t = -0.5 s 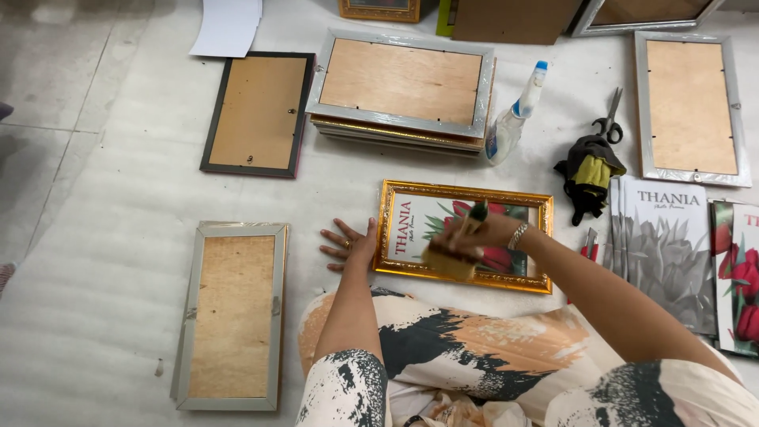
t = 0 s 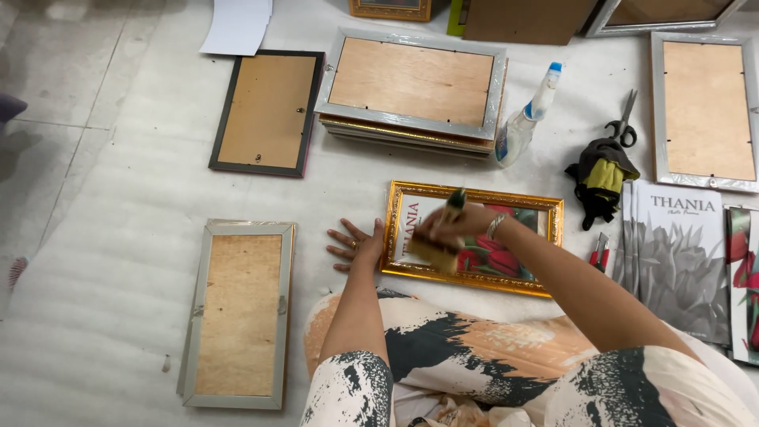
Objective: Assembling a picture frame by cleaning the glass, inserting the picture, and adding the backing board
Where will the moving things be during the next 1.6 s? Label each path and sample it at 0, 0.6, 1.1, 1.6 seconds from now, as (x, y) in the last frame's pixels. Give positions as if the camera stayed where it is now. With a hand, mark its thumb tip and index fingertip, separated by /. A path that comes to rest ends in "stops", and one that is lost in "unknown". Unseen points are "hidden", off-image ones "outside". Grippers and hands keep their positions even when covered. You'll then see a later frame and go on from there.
paintbrush with dark green handle: (441, 232) (431, 176) (409, 203) (450, 184)
right hand: (435, 235)/(427, 225) (417, 181)/(412, 173) (393, 201)/(394, 191) (436, 179)/(442, 169)

